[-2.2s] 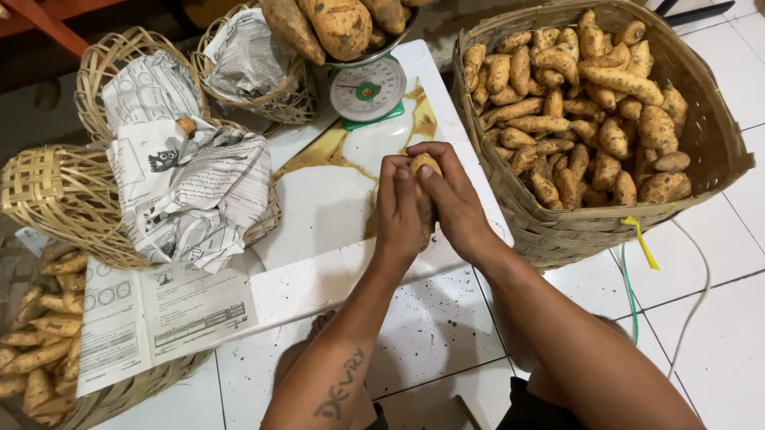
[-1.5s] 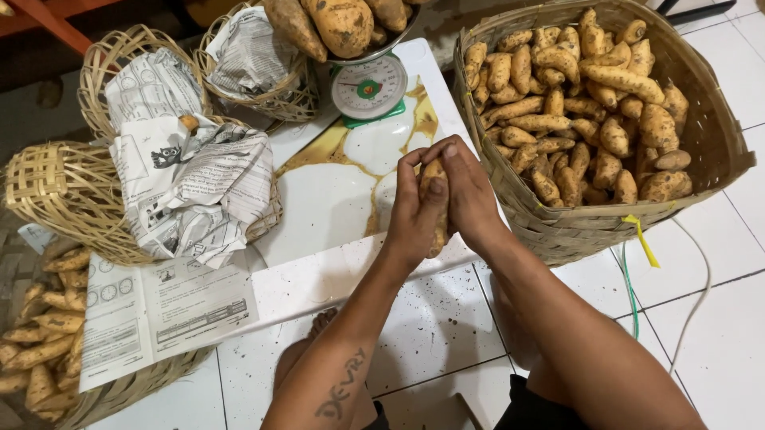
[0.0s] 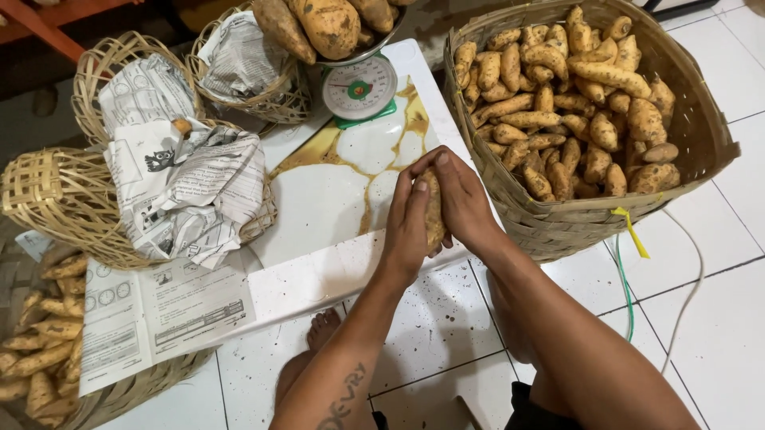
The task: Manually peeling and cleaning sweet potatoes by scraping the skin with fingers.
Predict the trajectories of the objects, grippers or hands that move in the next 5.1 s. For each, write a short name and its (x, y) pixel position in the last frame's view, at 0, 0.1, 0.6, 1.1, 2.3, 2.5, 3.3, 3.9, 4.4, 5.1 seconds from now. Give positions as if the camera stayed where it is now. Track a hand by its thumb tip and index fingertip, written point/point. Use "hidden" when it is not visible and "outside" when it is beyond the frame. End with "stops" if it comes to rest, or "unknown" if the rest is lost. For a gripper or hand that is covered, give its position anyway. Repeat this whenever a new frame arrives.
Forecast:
small yellow-brown sweet potato: (432, 208) (430, 209) (432, 211) (423, 199) (410, 194) (425, 181) (380, 183) (391, 190) (413, 228) (374, 194)
left hand: (421, 180)/(437, 164) (414, 176)/(434, 163) (418, 177)/(434, 154) (400, 169)/(422, 152) (390, 168)/(401, 143) (399, 166)/(401, 153) (382, 165)/(384, 160) (403, 173)/(399, 174) (430, 219)/(418, 216) (379, 163)/(381, 177)
right hand: (446, 157)/(417, 172) (438, 165)/(415, 166) (435, 157)/(411, 170) (417, 170)/(407, 150) (411, 178)/(400, 147) (422, 168)/(424, 140) (397, 182)/(385, 181) (409, 220)/(405, 203) (411, 262)/(401, 254) (403, 215)/(389, 185)

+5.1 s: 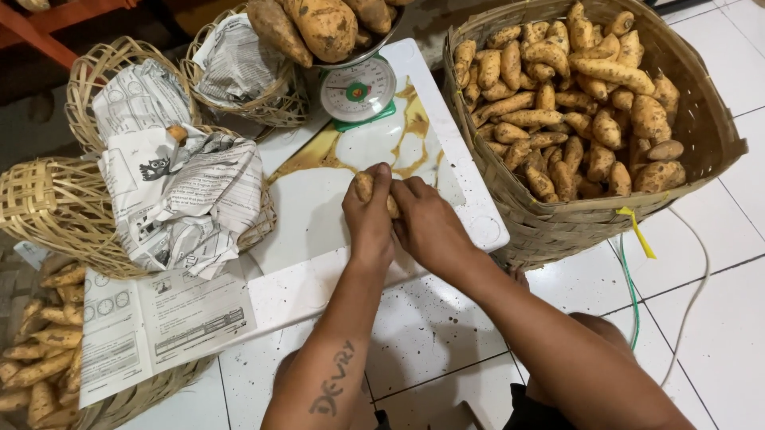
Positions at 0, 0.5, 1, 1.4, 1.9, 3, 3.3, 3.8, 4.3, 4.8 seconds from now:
small yellow-brown sweet potato: (377, 195) (411, 224) (404, 216) (399, 204) (405, 190) (389, 201) (408, 160) (378, 200) (380, 193) (380, 171)
left hand: (382, 163)/(384, 178) (432, 207)/(416, 215) (411, 193)/(428, 185) (420, 184)/(414, 186) (409, 171)/(402, 164) (355, 164)/(386, 160) (415, 178)/(388, 137) (338, 164)/(380, 158) (358, 166)/(374, 161) (380, 171)/(382, 158)
right hand: (406, 215)/(392, 185) (399, 261)/(404, 253) (407, 201)/(383, 224) (401, 239)/(388, 207) (393, 231)/(396, 184) (394, 232)/(397, 172) (414, 190)/(421, 133) (390, 232)/(379, 175) (386, 225)/(382, 170) (396, 195)/(388, 151)

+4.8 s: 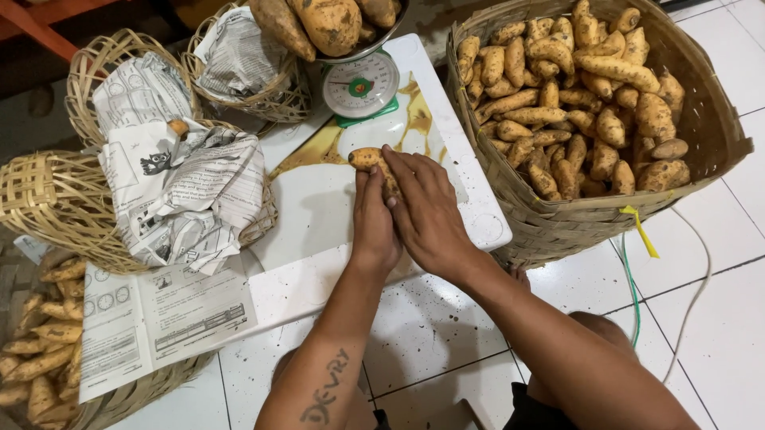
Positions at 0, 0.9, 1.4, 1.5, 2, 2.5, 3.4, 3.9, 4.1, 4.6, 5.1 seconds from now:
small yellow-brown sweet potato: (378, 168) (379, 176) (430, 189) (437, 196) (412, 192) (386, 200) (459, 191) (376, 175) (365, 189) (391, 183) (386, 185)
left hand: (378, 168)/(379, 155) (339, 174)/(381, 163) (427, 184)/(431, 199) (432, 184)/(435, 197) (383, 171)/(406, 168) (361, 169)/(403, 174) (464, 216)/(455, 166) (381, 166)/(366, 157) (357, 162)/(357, 163) (375, 169)/(377, 156) (357, 168)/(377, 156)
right hand: (394, 192)/(385, 148) (386, 198)/(371, 149) (436, 145)/(416, 166) (440, 140)/(421, 168) (401, 174)/(397, 139) (396, 194)/(379, 152) (478, 121)/(472, 153) (417, 159)/(400, 162) (383, 204)/(378, 168) (399, 194)/(391, 159) (383, 196)/(383, 176)

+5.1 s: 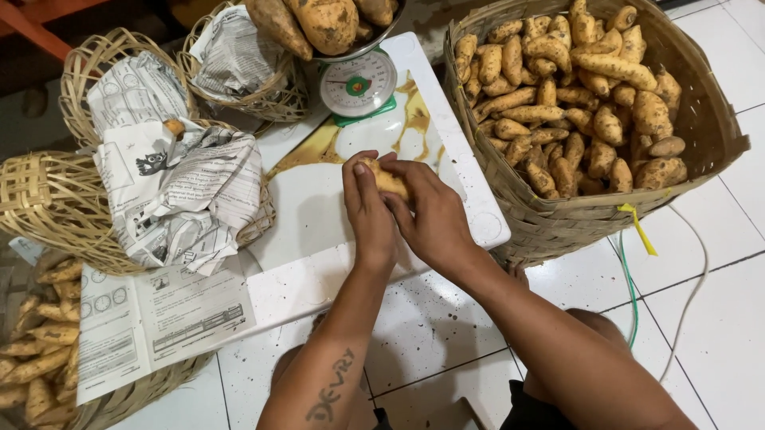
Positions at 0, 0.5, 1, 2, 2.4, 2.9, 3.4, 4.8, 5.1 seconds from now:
small yellow-brown sweet potato: (386, 182) (427, 143) (407, 166) (410, 180) (451, 140) (442, 144) (452, 147) (414, 242) (412, 236)
left hand: (357, 165)/(377, 153) (456, 195)/(425, 146) (394, 172)/(369, 139) (393, 174)/(394, 142) (451, 200)/(434, 155) (435, 190)/(419, 155) (439, 193)/(423, 158) (419, 208)/(437, 176) (421, 202)/(438, 179)
right hand: (383, 193)/(383, 172) (430, 147)/(431, 128) (419, 174)/(414, 145) (404, 188)/(399, 138) (459, 131)/(461, 96) (436, 144)/(441, 105) (442, 143)/(448, 105) (402, 274)/(389, 262) (413, 263)/(399, 259)

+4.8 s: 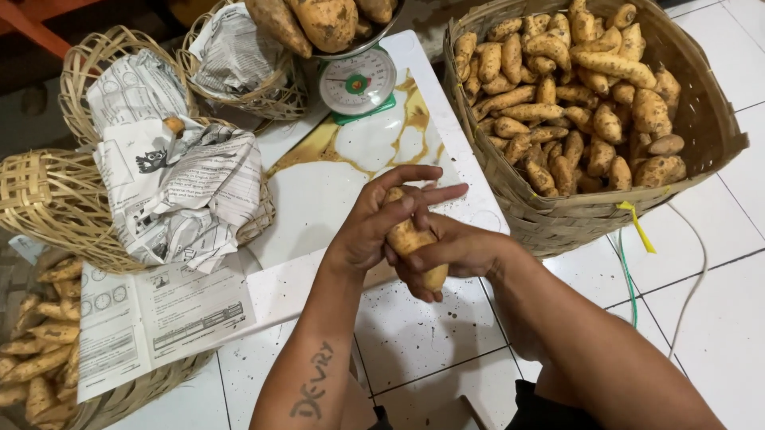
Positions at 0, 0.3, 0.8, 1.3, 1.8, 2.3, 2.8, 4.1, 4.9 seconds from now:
small yellow-brown sweet potato: (415, 240) (412, 235) (378, 199) (395, 161) (401, 164) (428, 189) (406, 133) outside outside
left hand: (419, 206)/(438, 174) (422, 201)/(439, 178) (353, 159)/(359, 170) (418, 168)/(395, 157) (394, 171)/(396, 158) (422, 187)/(420, 187) (384, 139)/(368, 116) outside outside
right hand: (403, 272)/(390, 260) (414, 261)/(400, 257) (405, 219)/(393, 183) (420, 208)/(416, 139) (414, 206)/(397, 158) (437, 187)/(430, 161) (423, 171)/(418, 122) outside outside

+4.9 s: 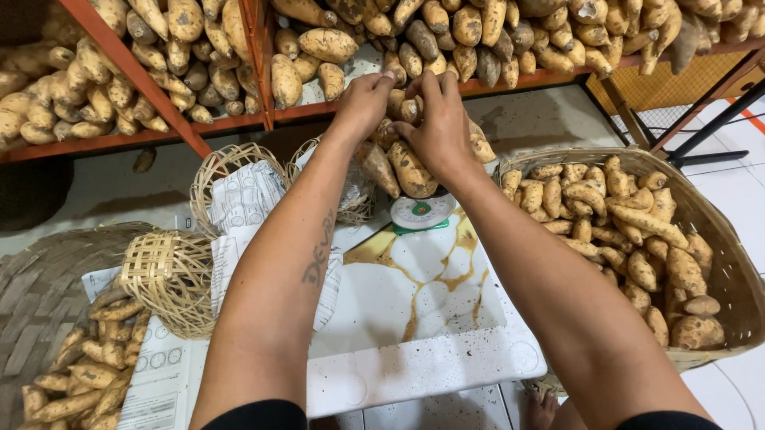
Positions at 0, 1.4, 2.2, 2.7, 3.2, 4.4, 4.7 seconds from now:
small yellow-brown sweet potato: (404, 105) (403, 115) (432, 114) (354, 118) (354, 118) hidden hidden
left hand: (386, 73)/(393, 99) (391, 81)/(395, 96) (423, 81)/(421, 69) (488, 134)/(489, 113) (485, 220)/(494, 195) (488, 258)/(487, 265) (480, 262)/(480, 271)
right hand: (398, 123)/(412, 95) (405, 128)/(403, 97) (423, 135)/(428, 89) (471, 166)/(485, 127) (498, 227)/(498, 206) (492, 262)/(498, 251) (482, 269)/(495, 258)

